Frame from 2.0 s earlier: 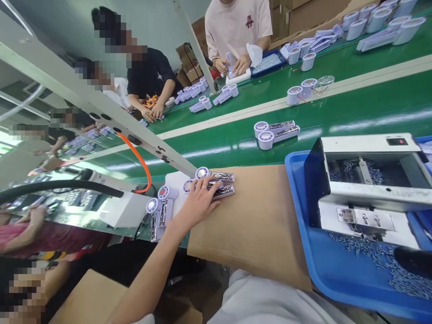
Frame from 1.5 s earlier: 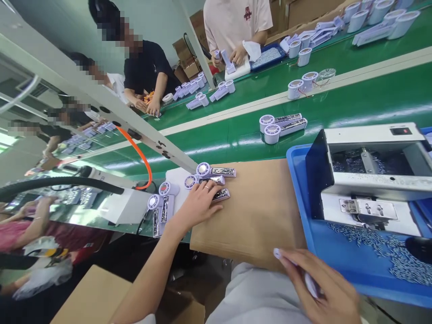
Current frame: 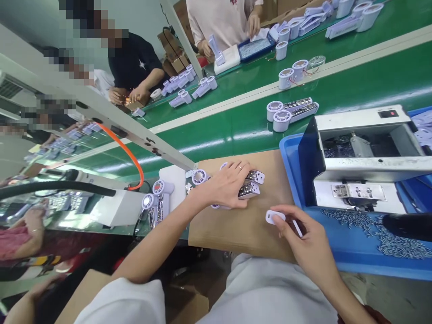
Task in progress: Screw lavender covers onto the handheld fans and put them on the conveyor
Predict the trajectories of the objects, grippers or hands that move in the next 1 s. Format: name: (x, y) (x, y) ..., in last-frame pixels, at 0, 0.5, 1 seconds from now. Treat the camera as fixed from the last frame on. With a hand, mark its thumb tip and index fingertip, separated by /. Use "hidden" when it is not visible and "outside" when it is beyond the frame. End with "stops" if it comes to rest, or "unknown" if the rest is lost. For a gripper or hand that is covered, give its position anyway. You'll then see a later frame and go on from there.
pair of lavender handheld fans: (242, 184) (239, 196) (280, 219)
small bunch of lavender covers: (282, 221) (313, 222) (283, 204)
left hand: (246, 200)/(255, 179) (262, 214)/(247, 180) (297, 240)/(272, 199)
right hand: (274, 215)/(269, 215) (296, 210)/(295, 209) (267, 188)/(288, 191)

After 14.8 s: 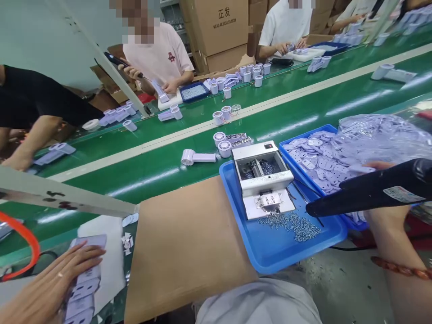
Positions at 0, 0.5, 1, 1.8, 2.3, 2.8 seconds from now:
pair of lavender handheld fans: hidden (204, 219) (212, 220) (221, 234) (221, 233) (231, 242)
lavender cover: hidden hidden hidden (213, 221) (223, 220) (232, 228)
lavender cover: hidden hidden (329, 306) (278, 262) (255, 242) (243, 247)

